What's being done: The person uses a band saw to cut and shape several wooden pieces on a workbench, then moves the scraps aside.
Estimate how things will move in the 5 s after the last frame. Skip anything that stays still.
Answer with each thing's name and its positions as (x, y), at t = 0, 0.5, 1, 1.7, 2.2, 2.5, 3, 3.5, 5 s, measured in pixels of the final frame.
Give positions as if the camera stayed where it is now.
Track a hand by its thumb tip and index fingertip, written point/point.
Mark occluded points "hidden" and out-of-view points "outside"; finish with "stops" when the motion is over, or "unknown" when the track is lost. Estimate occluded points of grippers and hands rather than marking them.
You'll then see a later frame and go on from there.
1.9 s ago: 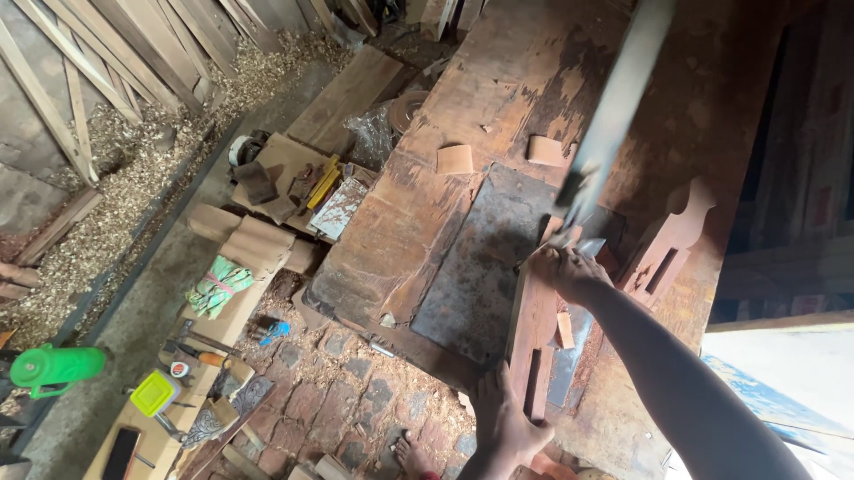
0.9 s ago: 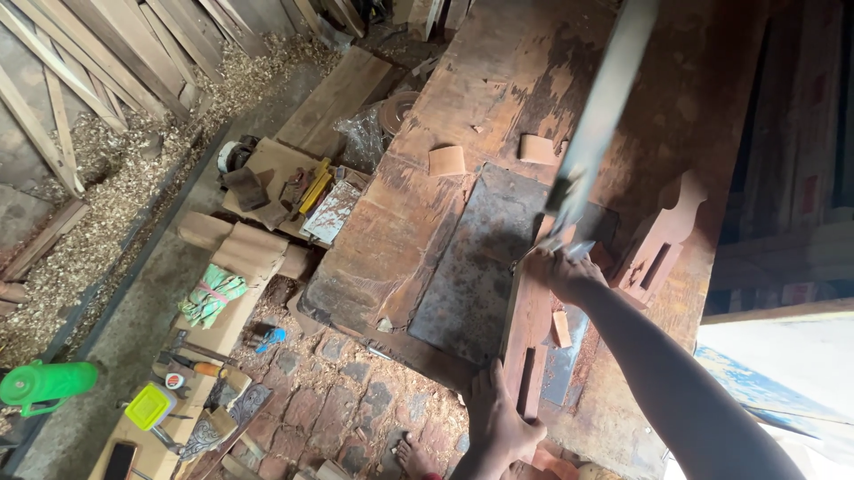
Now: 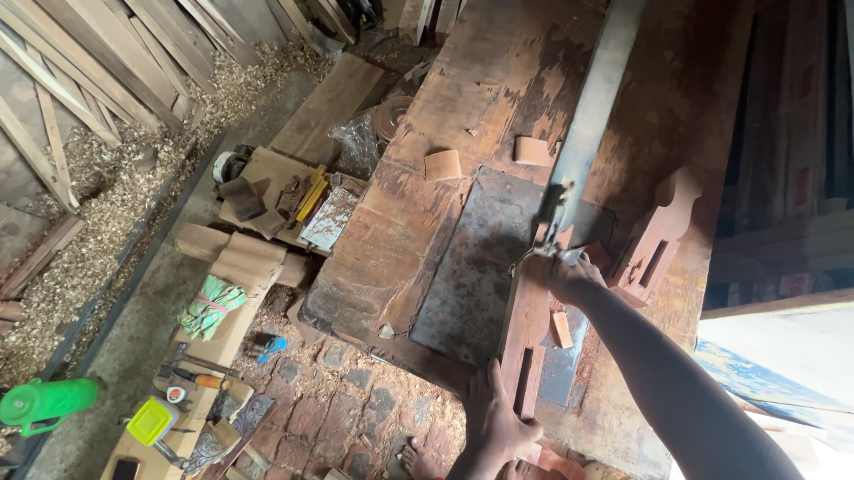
left hand: (526, 418)/(489, 359) (521, 417)/(485, 356) (516, 417)/(483, 355) (510, 420)/(476, 354) (504, 419)/(475, 353) (500, 417)/(473, 351) (495, 416)/(470, 349) (491, 414)/(469, 346) (510, 412)/(484, 349)

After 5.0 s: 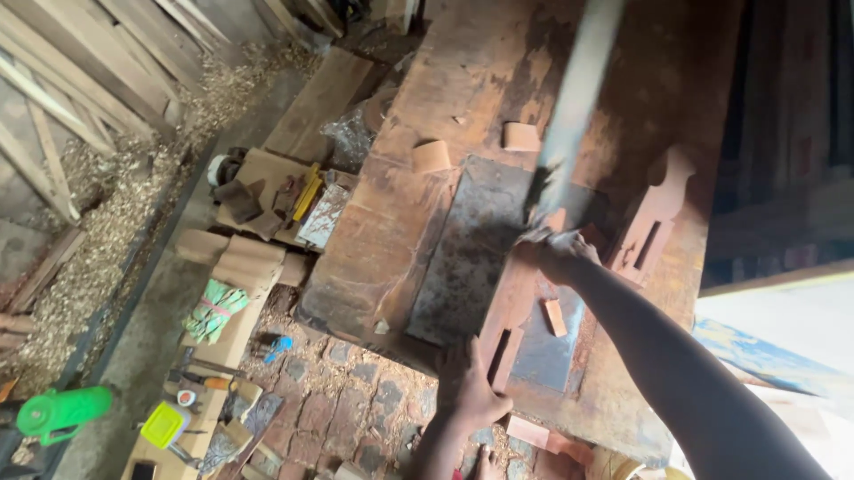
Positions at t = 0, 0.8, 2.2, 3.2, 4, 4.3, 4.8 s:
left hand: (499, 393)/(472, 334) (490, 386)/(469, 335) (491, 383)/(466, 325) (490, 383)/(466, 325) (490, 382)/(464, 319) stops

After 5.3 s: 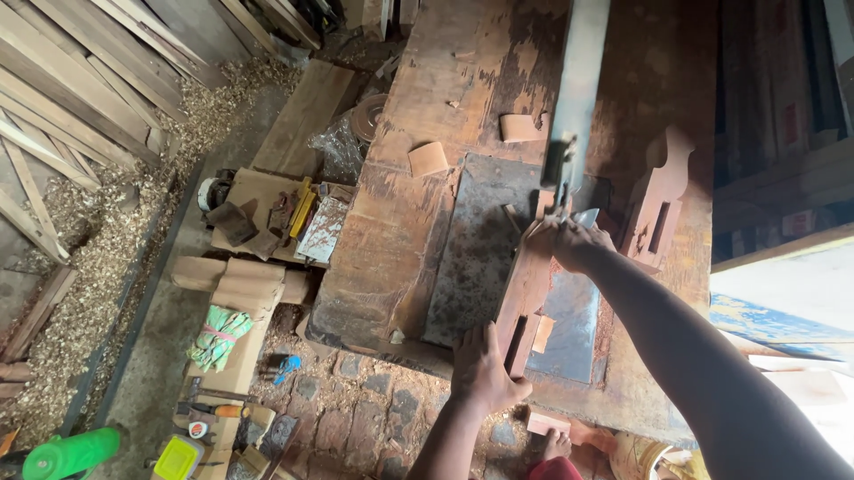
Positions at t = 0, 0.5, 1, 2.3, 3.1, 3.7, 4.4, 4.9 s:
left hand: (522, 382)/(484, 319) (517, 380)/(485, 320) (515, 378)/(485, 323) (512, 373)/(482, 315) (514, 366)/(483, 320) (513, 356)/(488, 329) (522, 355)/(487, 325) (520, 353)/(486, 322)
right hand: (561, 230)/(566, 231) (557, 232)/(564, 233) (554, 236)/(558, 234) (548, 234)/(560, 211) (551, 232)/(560, 220) (557, 235)/(563, 234) (553, 238)/(563, 221) (554, 227)/(561, 226)

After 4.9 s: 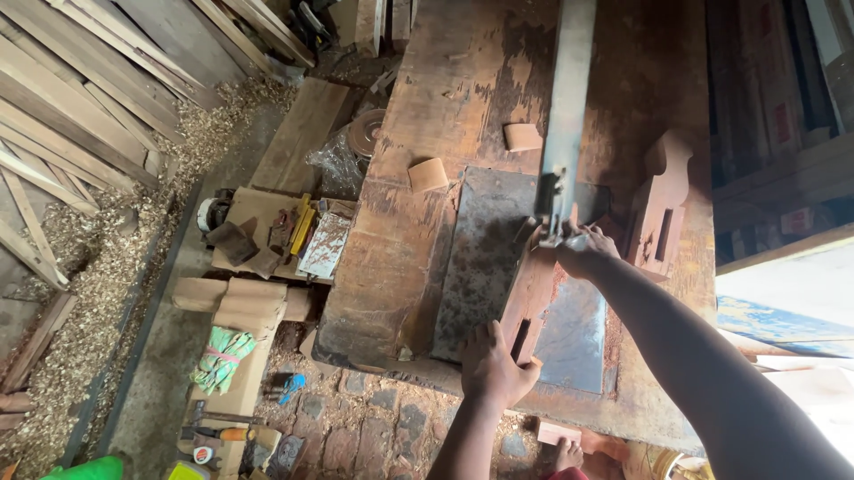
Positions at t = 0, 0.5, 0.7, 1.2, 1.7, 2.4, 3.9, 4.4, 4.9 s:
right hand: (557, 233)/(564, 232) (543, 243)/(562, 222) (548, 242)/(562, 218) (554, 241)/(567, 222) (551, 240)/(571, 237) (560, 241)/(562, 234) (544, 244)/(557, 229) (552, 244)/(560, 229) (536, 248)/(561, 230)

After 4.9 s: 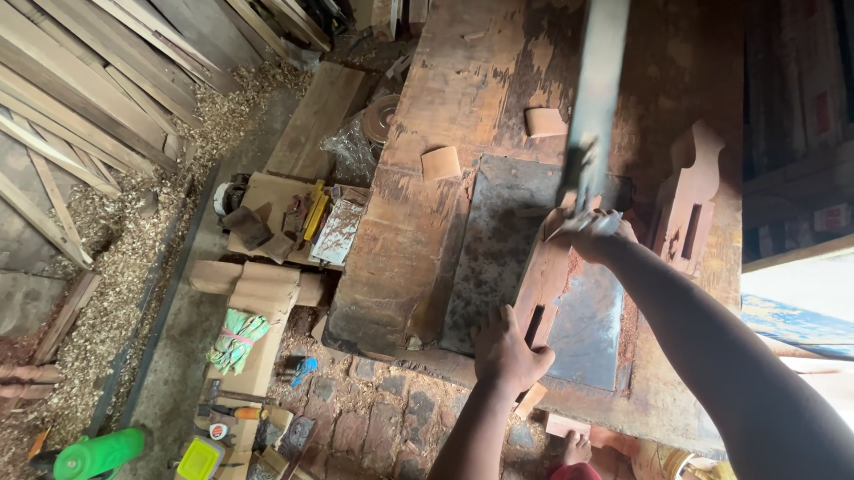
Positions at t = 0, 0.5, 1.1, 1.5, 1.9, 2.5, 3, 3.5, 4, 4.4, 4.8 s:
left hand: (542, 349)/(509, 315) (544, 347)/(509, 311) (545, 350)/(509, 312) (545, 346)/(511, 314) (544, 344)/(511, 314) (546, 344)/(512, 312) (546, 344)/(515, 314) (550, 344)/(518, 312) (550, 345)/(519, 315) (549, 344)/(518, 314) (556, 340)/(527, 314)
right hand: (554, 238)/(581, 221) (559, 237)/(580, 218) (555, 243)/(579, 223) (575, 224)/(584, 208) (572, 229)/(577, 216) (569, 228)/(580, 217) (547, 242)/(571, 210) (551, 247)/(566, 211) (548, 234)/(559, 227) (557, 241)/(568, 232) (560, 236)/(565, 230)

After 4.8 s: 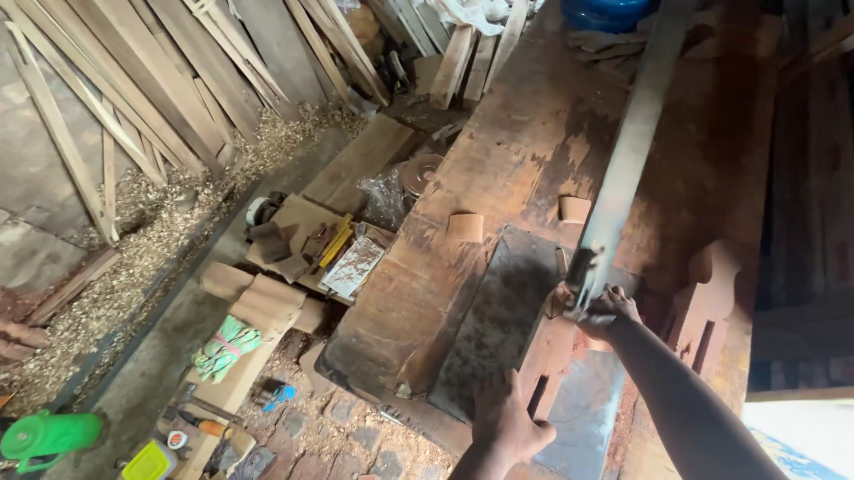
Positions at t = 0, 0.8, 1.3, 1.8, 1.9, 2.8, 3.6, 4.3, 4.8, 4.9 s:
right hand: (564, 321)/(569, 317) (564, 320)/(574, 301) (560, 313)/(573, 300) (557, 313)/(566, 291) (559, 312)/(568, 290) (605, 283)/(567, 273) (604, 276)/(570, 269) (603, 268)/(569, 261) stops

